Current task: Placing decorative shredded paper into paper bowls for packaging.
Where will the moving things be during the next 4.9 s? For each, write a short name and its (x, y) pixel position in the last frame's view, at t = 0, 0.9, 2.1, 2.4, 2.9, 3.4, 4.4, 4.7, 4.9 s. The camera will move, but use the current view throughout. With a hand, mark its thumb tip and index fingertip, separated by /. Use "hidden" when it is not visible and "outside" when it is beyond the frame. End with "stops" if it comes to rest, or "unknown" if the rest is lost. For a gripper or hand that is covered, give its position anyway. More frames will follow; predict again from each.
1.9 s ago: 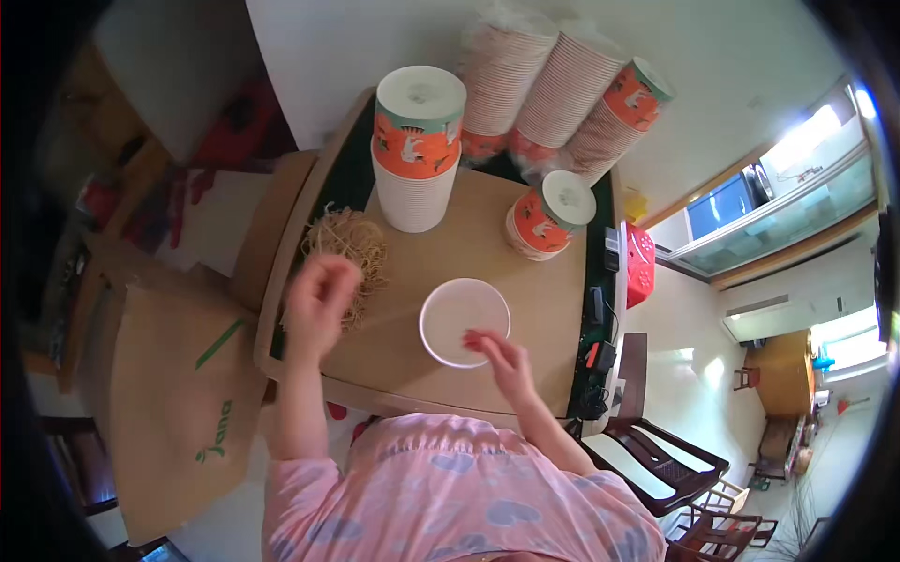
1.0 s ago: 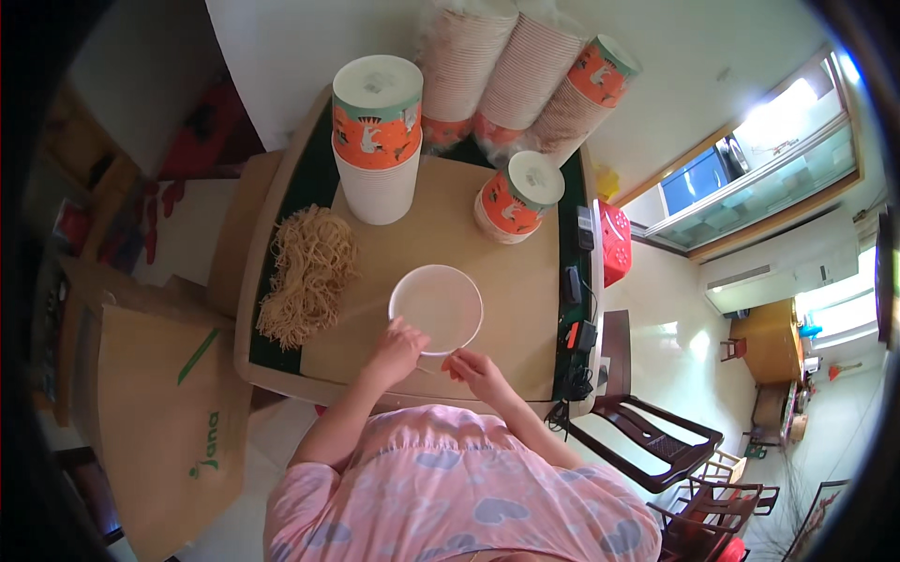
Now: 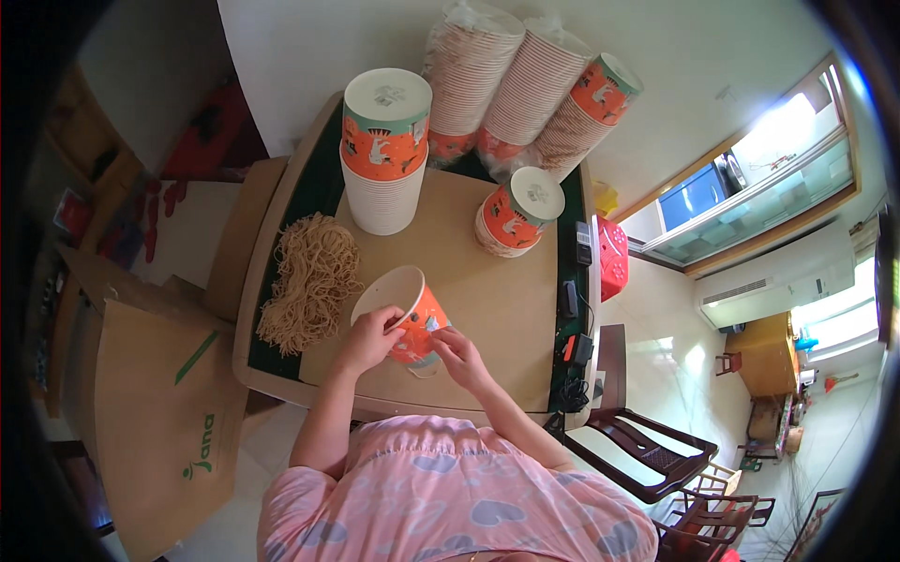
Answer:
strand of tan paper twine: (432, 360) (425, 347) (428, 346) (429, 346) (433, 359) (439, 364) (458, 324) (466, 325) (465, 325)
left hand: (403, 331)/(404, 321) (415, 336)/(424, 324) (419, 337)/(426, 326) (422, 339)/(429, 327) (431, 332)/(437, 329) (451, 318)/(452, 319) (448, 318)/(446, 304) (456, 326)/(462, 320) (471, 327)/(469, 327)
right hand: (434, 342)/(428, 344) (432, 341)/(428, 344) (435, 342)/(433, 344) (436, 341)/(433, 340) (443, 338)/(439, 336) (469, 320)/(465, 331) (465, 327)/(468, 326) stops

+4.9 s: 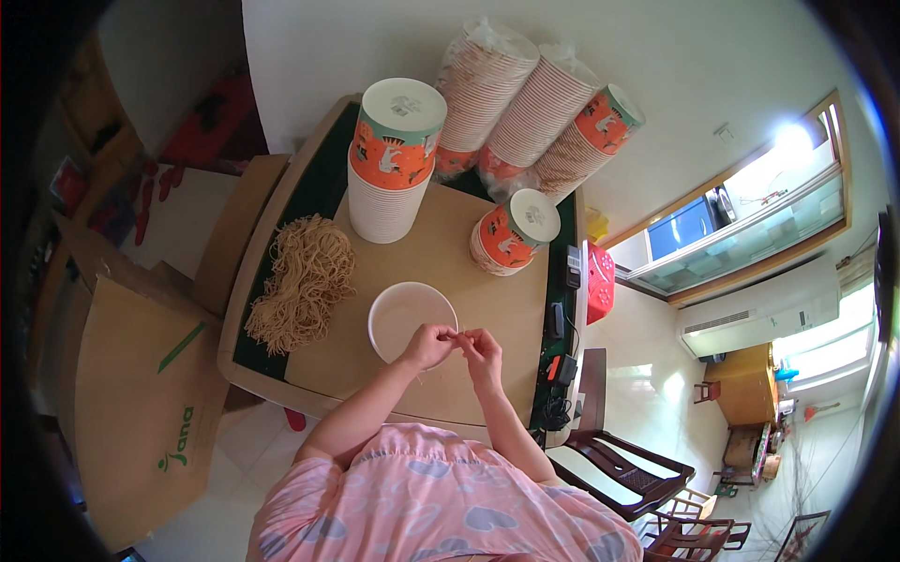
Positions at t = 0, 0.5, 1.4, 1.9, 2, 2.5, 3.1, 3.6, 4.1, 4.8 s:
orange paper bowl with white interior: (412, 326) (412, 326) (412, 326) (412, 326) (412, 326) (412, 326) (425, 309) (429, 315) (424, 322) (423, 329)
strand of tan paper twine: (456, 339) (453, 341) (458, 345) (461, 345) (461, 345) (458, 347) (440, 358) (445, 355) stops
left hand: (461, 341)/(458, 340) (457, 343)/(452, 340) (459, 346)/(454, 344) (456, 347)/(451, 346) (456, 347)/(451, 346) (447, 343)/(443, 344) (443, 346)/(443, 350) (441, 348)/(444, 348) (440, 357)/(439, 354) (450, 358)/(445, 358)
right hand: (462, 337)/(464, 338) (461, 342)/(463, 328) (467, 340)/(474, 347) (472, 345)/(473, 344) (473, 346)/(474, 344) (472, 347)/(475, 345) (450, 357)/(451, 353) (455, 353)/(458, 351) stops

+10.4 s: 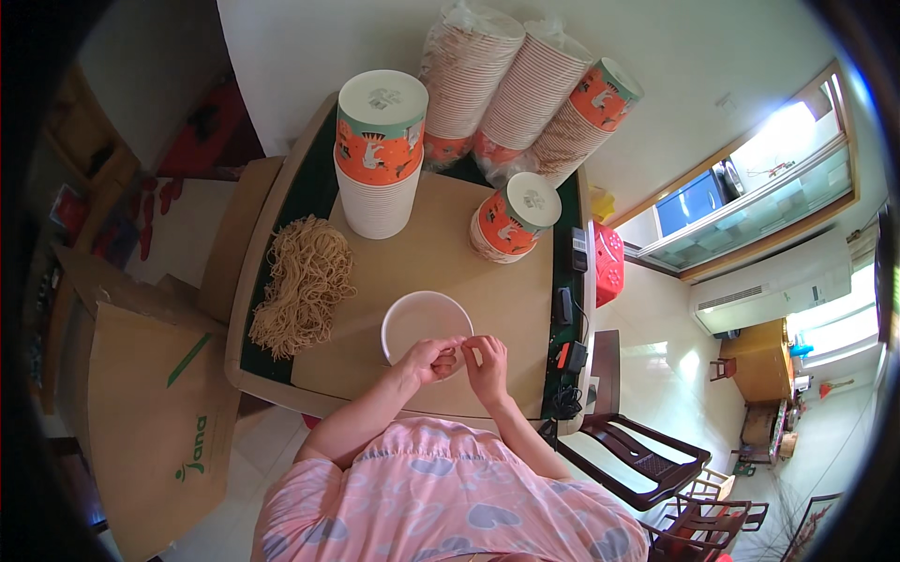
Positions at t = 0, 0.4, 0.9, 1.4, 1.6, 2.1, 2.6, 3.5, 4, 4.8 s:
left hand: (460, 338)/(451, 345) (462, 341)/(457, 345) (463, 342)/(462, 345) (463, 342)/(455, 351) (463, 343)/(462, 350) (461, 352)/(458, 351) (460, 357)/(457, 353) (457, 352)/(457, 349) stops

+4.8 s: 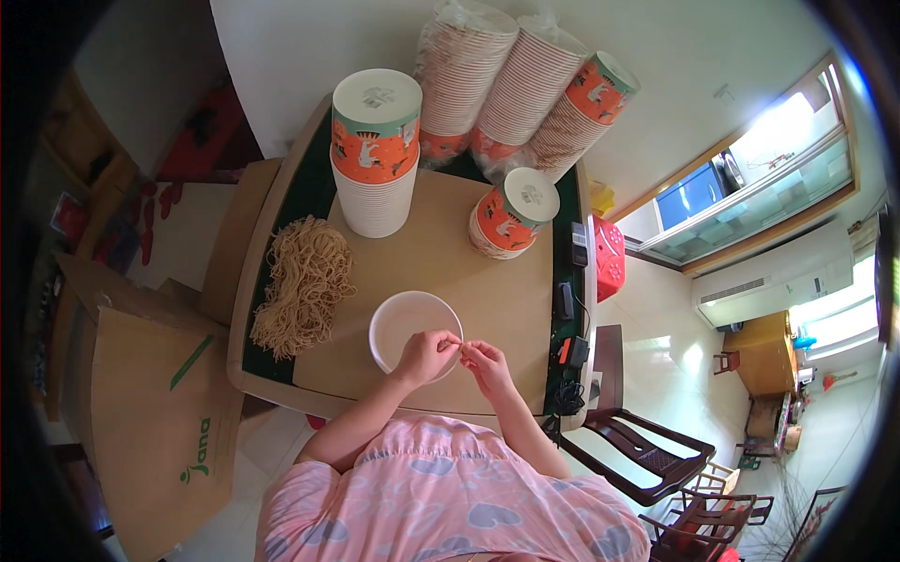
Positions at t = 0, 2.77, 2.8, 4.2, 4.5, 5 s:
strand of tan paper twine: (460, 346) (443, 344) stops
left hand: (456, 346)/(456, 342) (445, 346)/(440, 344) (443, 346)/(439, 343) (434, 337)/(430, 336) stops
right hand: (467, 348)/(463, 348) (450, 353)/(450, 343) (449, 353)/(449, 342) (441, 345)/(443, 341) stops

